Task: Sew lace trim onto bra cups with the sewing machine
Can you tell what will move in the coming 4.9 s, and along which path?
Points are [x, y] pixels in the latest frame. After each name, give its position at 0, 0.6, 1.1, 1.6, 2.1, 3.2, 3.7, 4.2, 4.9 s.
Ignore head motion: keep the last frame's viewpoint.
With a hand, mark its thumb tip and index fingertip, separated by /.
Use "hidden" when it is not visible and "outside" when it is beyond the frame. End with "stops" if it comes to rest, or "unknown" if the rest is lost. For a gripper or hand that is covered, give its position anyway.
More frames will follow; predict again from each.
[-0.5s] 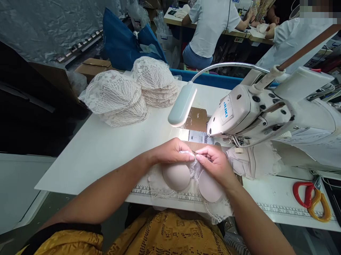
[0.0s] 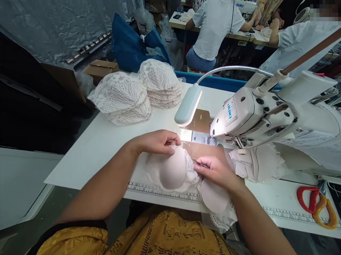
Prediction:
pale pink bra with lace trim: [195, 181] [197, 181] [198, 178] [198, 180] [199, 179] [208, 174] stops
small metal thread snips: [200, 164] [206, 155] [200, 151] [197, 153] [207, 155] stops
left hand: [175, 155]/[180, 149] [194, 160]/[193, 159] [195, 155]/[194, 157] [197, 158]/[194, 161] [195, 150]/[191, 154] [202, 155]/[207, 149] [198, 148]/[209, 144] [198, 147]/[208, 144] [200, 152]/[208, 150]
right hand: [196, 162]/[196, 169] [198, 156]/[195, 153] [201, 155]/[198, 151] [197, 156]/[196, 155] [200, 161]/[200, 156] [214, 160]/[205, 149] [211, 157]/[207, 149] [215, 158]/[207, 150] [216, 160]/[207, 149]

